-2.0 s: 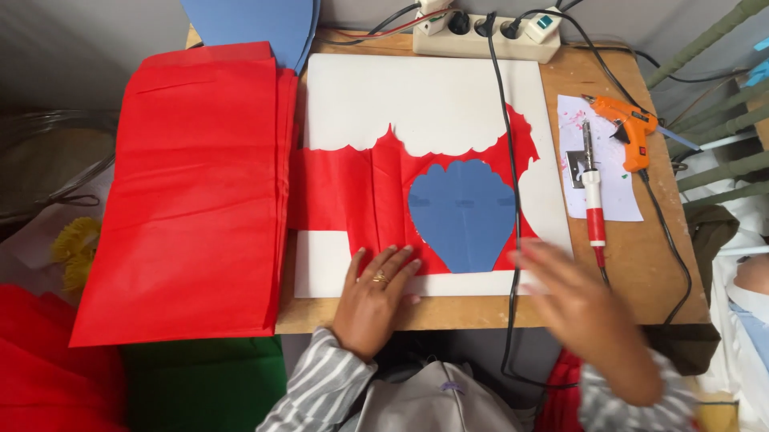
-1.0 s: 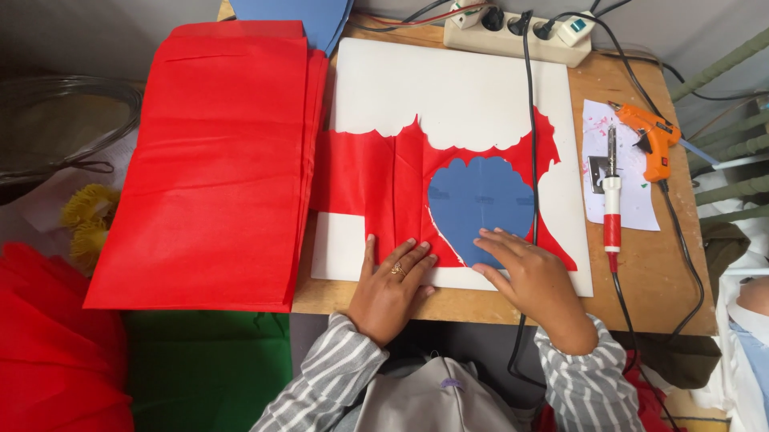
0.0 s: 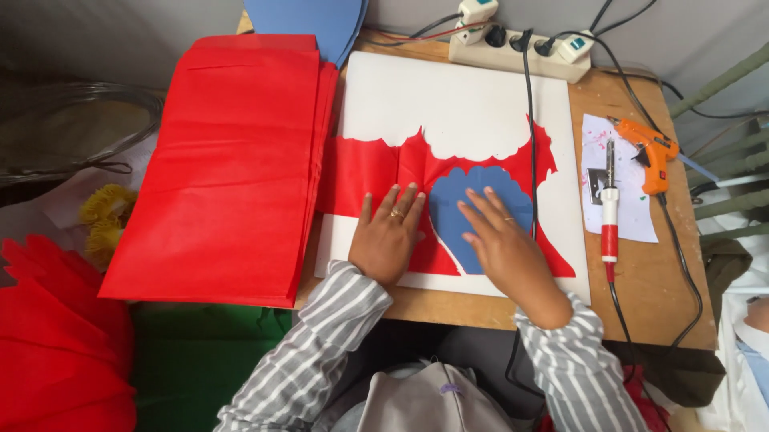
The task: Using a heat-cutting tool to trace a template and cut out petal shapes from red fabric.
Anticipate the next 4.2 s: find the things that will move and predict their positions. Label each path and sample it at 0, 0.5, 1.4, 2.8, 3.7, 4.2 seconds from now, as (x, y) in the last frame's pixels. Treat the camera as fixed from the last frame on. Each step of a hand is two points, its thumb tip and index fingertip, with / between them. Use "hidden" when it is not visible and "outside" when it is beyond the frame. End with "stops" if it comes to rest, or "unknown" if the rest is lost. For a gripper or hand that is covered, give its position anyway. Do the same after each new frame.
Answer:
blue petal template: (478, 216) (480, 212) (477, 237) (476, 222) stops
left hand: (422, 236)/(424, 196) (424, 245)/(422, 204) (412, 219)/(424, 199) (506, 266)/(504, 233) (503, 269)/(503, 235) (495, 270)/(509, 234)
right hand: (465, 236)/(456, 205) (450, 239)/(436, 209) (462, 270)/(460, 233) (528, 287)/(527, 267) (535, 290)/(531, 268) (600, 252)/(624, 239)

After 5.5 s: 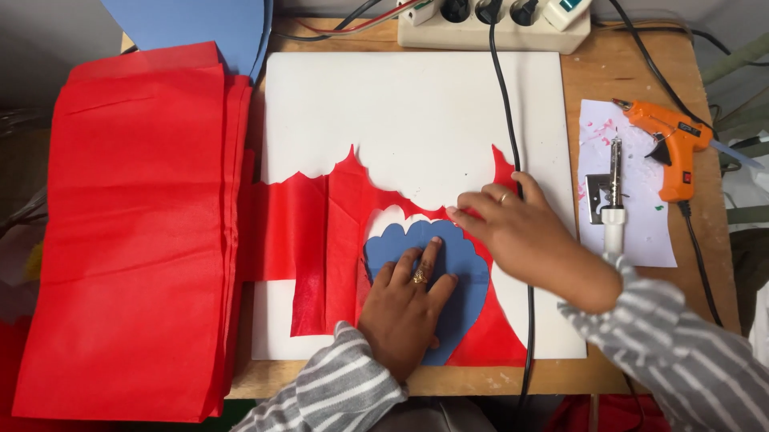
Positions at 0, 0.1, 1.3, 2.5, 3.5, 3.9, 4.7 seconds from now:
red and white heat-cutting tool: (614, 226) (614, 226) (614, 226) (614, 226) (624, 305) (575, 370) (543, 361)
left hand: (431, 345)/(448, 283) (431, 346)/(443, 290) (442, 284)/(446, 281) (427, 347)/(472, 275) (427, 337)/(469, 285) (432, 334)/(471, 283) (446, 306)/(470, 278)
right hand: (490, 224)/(452, 208) (486, 217)/(455, 207) (454, 223)/(456, 206) (530, 265)/(505, 255) (637, 353)/(643, 332) (574, 423)/(593, 391) (581, 421)/(568, 390)

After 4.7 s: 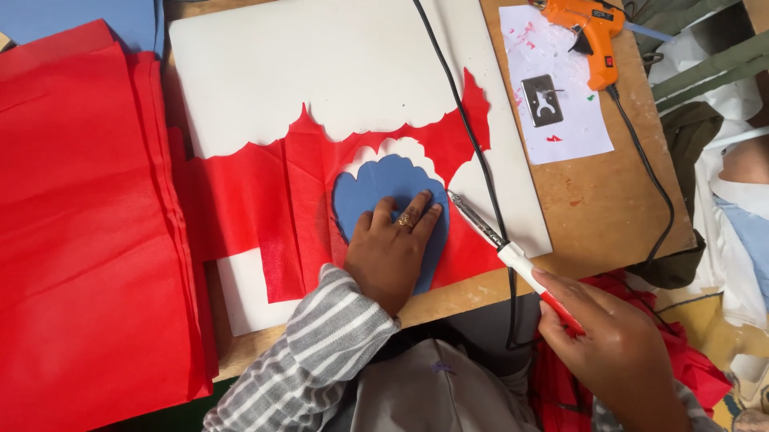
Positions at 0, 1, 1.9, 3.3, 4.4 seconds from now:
blue petal template: (392, 220) (390, 222) (390, 219) (389, 204) (389, 206)
red and white heat-cutting tool: (519, 264) (504, 272) (486, 287) (477, 297) (470, 316)
left hand: (418, 237)/(435, 204) (417, 237)/(433, 207) (420, 257)/(435, 207) stops
right hand: (559, 299)/(542, 274) (538, 319)/(517, 293) (505, 345)/(491, 308) (501, 353)/(483, 315) (500, 369)/(478, 338)

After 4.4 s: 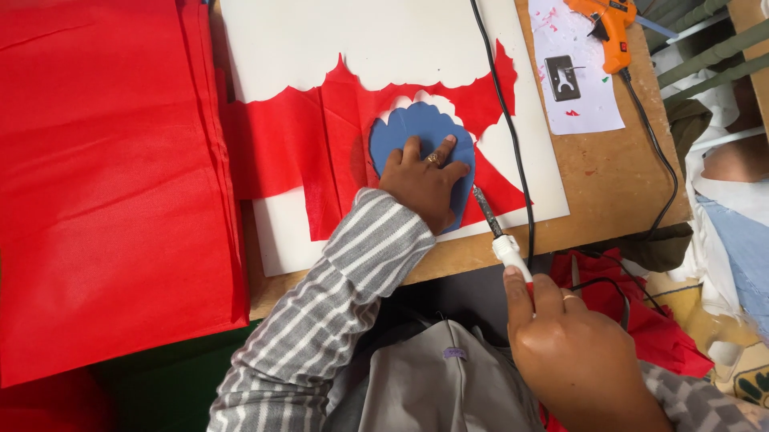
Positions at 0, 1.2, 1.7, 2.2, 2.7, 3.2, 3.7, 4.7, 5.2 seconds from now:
red and white heat-cutting tool: (508, 253) (499, 281) (513, 288) (522, 223) (515, 216) (514, 246) (510, 281) (580, 114) (580, 114)
right hand: (538, 300)/(518, 271) (530, 340)/(510, 294) (535, 342)/(528, 306) (546, 271)/(532, 238) (539, 262)/(526, 231) (537, 299)/(525, 264) (541, 335)/(529, 303) (573, 147)/(581, 129) (494, 224)/(496, 182)

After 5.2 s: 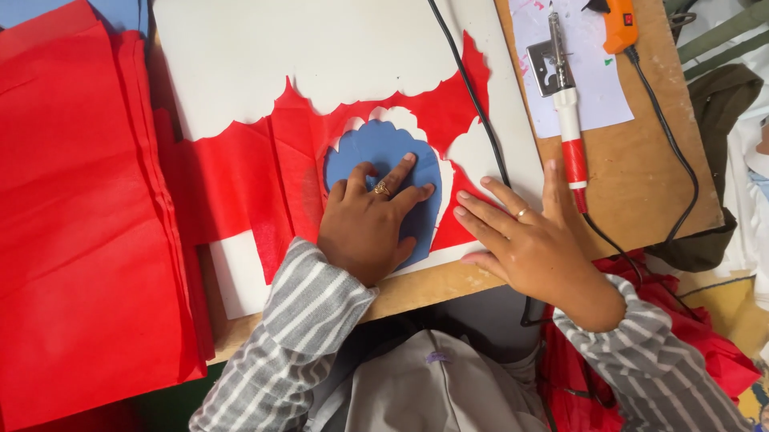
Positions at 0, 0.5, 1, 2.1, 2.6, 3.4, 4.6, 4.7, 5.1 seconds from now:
blue petal template: (384, 188) (381, 192) (362, 217) hidden hidden outside (351, 402) (343, 385) outside
red fabric strip with jagged edges: (300, 163) (297, 165) (292, 179) (194, 313) stops
red fabric petal: hidden hidden hidden (417, 245) (402, 248) (381, 299) (621, 212) (642, 206) (654, 213)
left hand: (411, 238)/(425, 188) (410, 240)/(426, 189) (323, 268)/(319, 228) (386, 316)/(383, 287) (362, 303)/(355, 282) (356, 310)/(335, 307) (304, 303)/(294, 307) (293, 298)/(286, 300) (301, 282)/(252, 269)
right hand: (459, 257)/(454, 214) (456, 284)/(461, 253) (397, 307)/(381, 246) (475, 306)/(479, 271) (452, 303)/(485, 290) (382, 386)/(393, 335) (717, 240)/(698, 231) (738, 251)/(729, 204) (740, 275)/(739, 227)

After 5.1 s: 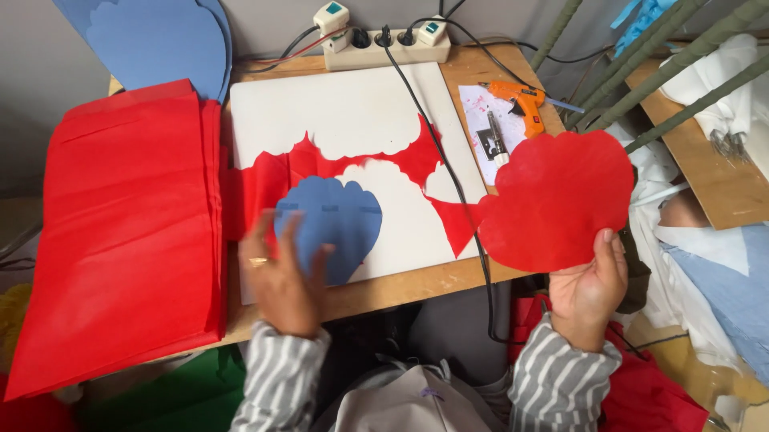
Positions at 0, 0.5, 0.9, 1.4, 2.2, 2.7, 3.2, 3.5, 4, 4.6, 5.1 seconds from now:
red fabric petal: (556, 202) (586, 146) (544, 190) (556, 181) (525, 174) (518, 176) (579, 162) (517, 93) (372, 21) (330, 95) (329, 98)
left hand: (322, 238)/(295, 214) (518, 167)/(499, 144) (527, 167)/(518, 139) (499, 120)/(487, 128) (400, 176)/(400, 183) (451, 220)/(442, 222) (399, 249)/(398, 214) (368, 279)/(355, 245) (318, 336)/(322, 322) (314, 332)/(320, 319) (309, 326)/(316, 315)
right hand: (608, 231)/(605, 207) (607, 218)/(609, 193) (589, 202)/(589, 170) (568, 201)/(584, 174) (544, 203)/(559, 176) (526, 206)/(536, 181) (573, 196)/(576, 172) (508, 125)/(522, 101) (385, 58)/(388, 39) (336, 106)/(349, 90) (346, 108)/(373, 63)

